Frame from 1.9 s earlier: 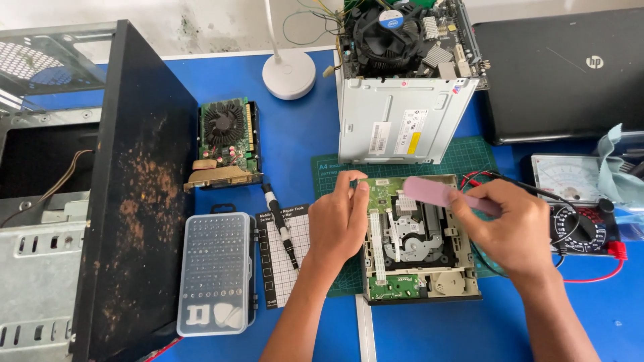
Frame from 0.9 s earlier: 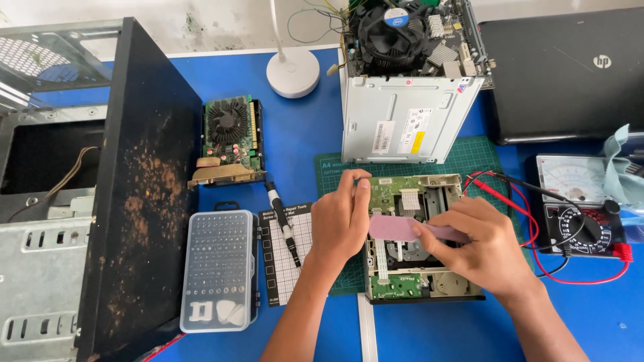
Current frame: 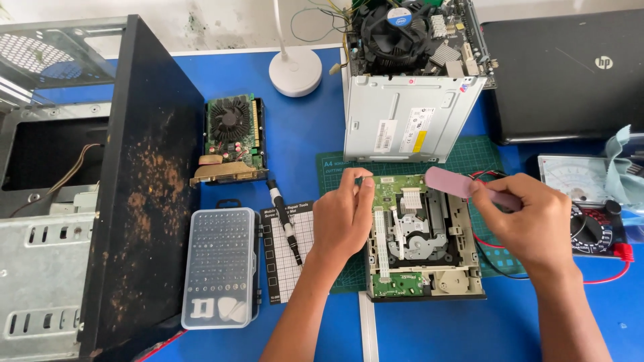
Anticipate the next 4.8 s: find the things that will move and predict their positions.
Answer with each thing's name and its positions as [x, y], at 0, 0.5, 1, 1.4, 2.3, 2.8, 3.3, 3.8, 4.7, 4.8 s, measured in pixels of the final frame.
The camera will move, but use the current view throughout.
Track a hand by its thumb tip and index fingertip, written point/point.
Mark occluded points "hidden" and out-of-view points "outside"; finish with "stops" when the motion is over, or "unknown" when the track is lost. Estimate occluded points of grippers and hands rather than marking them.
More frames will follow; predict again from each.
pink cleaning brush: [479, 190] [480, 194] [474, 194] [483, 194] [487, 193] [476, 198] [489, 194] [471, 197] [469, 208] [467, 210]
left hand: [368, 181]/[371, 178] [367, 183]/[372, 178] [367, 182]/[372, 179] [367, 183]/[372, 179] [367, 183]/[373, 180] [367, 183]/[373, 181] [368, 182]/[372, 179] [363, 177]/[368, 188] [342, 172]/[361, 199] [342, 173]/[364, 198]
right hand: [479, 188]/[486, 191] [478, 191]/[488, 193] [471, 192]/[482, 199] [480, 191]/[489, 195] [486, 189]/[494, 200] [476, 194]/[486, 208] [488, 188]/[493, 200] [454, 203]/[484, 225] [462, 231]/[466, 236] [460, 230]/[470, 238]

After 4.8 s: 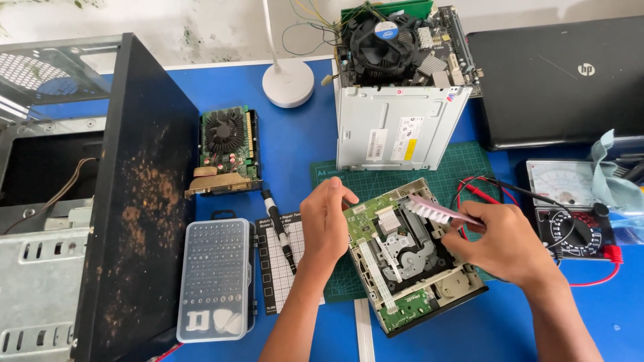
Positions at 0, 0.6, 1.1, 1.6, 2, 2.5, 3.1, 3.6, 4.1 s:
pink cleaning brush: [459, 215] [470, 206] [468, 196] [495, 180] [522, 176] [486, 187] [493, 192] [481, 192] [429, 199]
opened optical disc drive: [413, 252] [410, 241] [411, 236] [409, 235] [408, 231] [405, 233] [406, 235] [417, 220] [416, 221]
left hand: [334, 182]/[357, 206] [332, 180]/[359, 191] [332, 184]/[360, 184] [335, 185]/[360, 181] [338, 176]/[347, 182] [350, 177]/[351, 182] [351, 178]/[355, 181] [362, 191]/[361, 162] [341, 180]/[359, 161]
right hand: [453, 235]/[462, 243] [447, 212]/[467, 231] [443, 203]/[466, 198] [450, 195]/[477, 210] [501, 176]/[502, 205] [478, 195]/[488, 224] [471, 194]/[500, 234] [464, 193]/[484, 223] [412, 207]/[418, 184]

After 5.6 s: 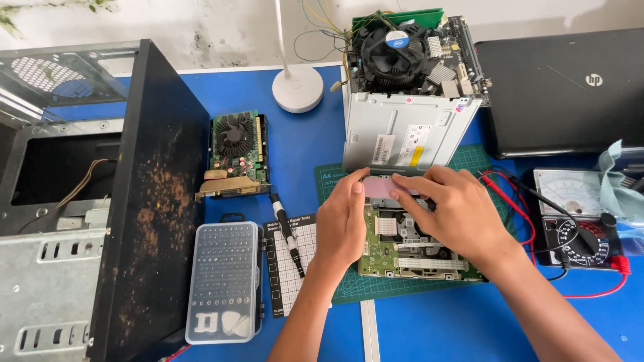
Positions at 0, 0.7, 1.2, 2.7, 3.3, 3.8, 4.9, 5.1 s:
pink cleaning brush: [413, 189] [412, 195] [415, 200] [422, 201] [421, 195] [432, 194] [440, 202] [425, 205]
right hand: [398, 192]/[396, 185] [401, 197]/[396, 189] [404, 206]/[393, 195] [410, 210]/[399, 190] [412, 202]/[401, 180] [422, 201]/[411, 182] [427, 206]/[414, 194] [412, 210]/[402, 193]

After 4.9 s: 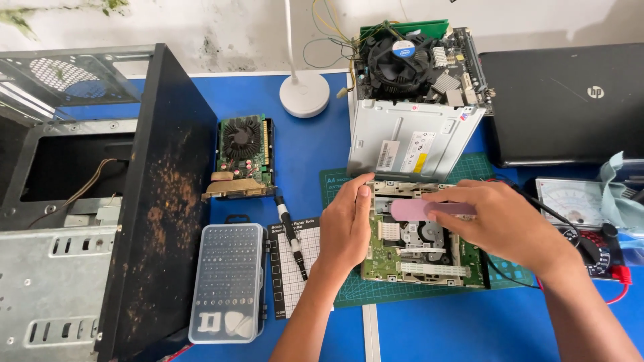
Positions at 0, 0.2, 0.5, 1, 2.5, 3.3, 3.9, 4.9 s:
pink cleaning brush: [443, 209] [428, 212] [427, 212] [447, 210] [447, 214] [434, 204] [427, 203] [436, 203]
right hand: [430, 212]/[417, 201] [415, 216]/[405, 199] [412, 215]/[405, 199] [434, 213]/[424, 198] [436, 217]/[424, 203] [423, 211]/[413, 191] [416, 215]/[407, 191] [423, 214]/[414, 190]

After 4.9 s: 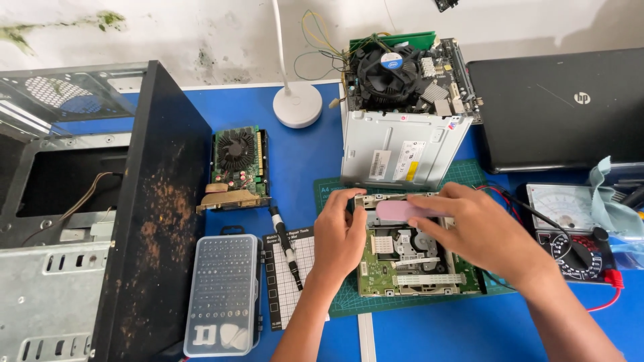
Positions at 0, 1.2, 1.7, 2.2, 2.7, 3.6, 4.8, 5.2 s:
pink cleaning brush: [428, 210] [445, 207] [448, 205] [460, 205] [452, 208] [466, 206] [458, 204] [455, 210]
right hand: [416, 222]/[406, 198] [434, 217]/[425, 195] [438, 216]/[430, 192] [448, 212]/[442, 195] [437, 216]/[428, 196] [455, 215]/[451, 196] [445, 208]/[446, 199] [442, 213]/[441, 208]

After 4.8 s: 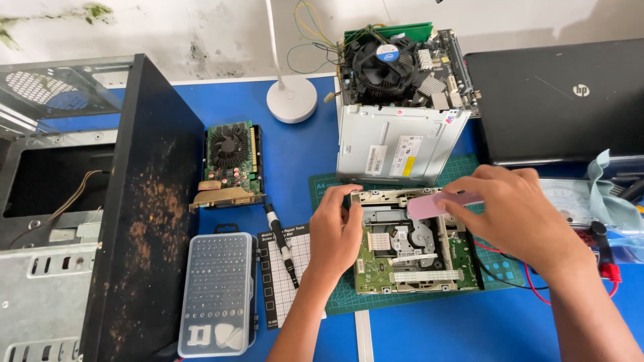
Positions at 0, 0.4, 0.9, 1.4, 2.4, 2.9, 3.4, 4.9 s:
right hand: [442, 204]/[443, 195] [440, 209]/[439, 204] [438, 211]/[440, 206] [443, 214]/[443, 210] [438, 198]/[430, 189] [424, 209]/[441, 199] [430, 210]/[444, 205] [440, 206]/[453, 207]

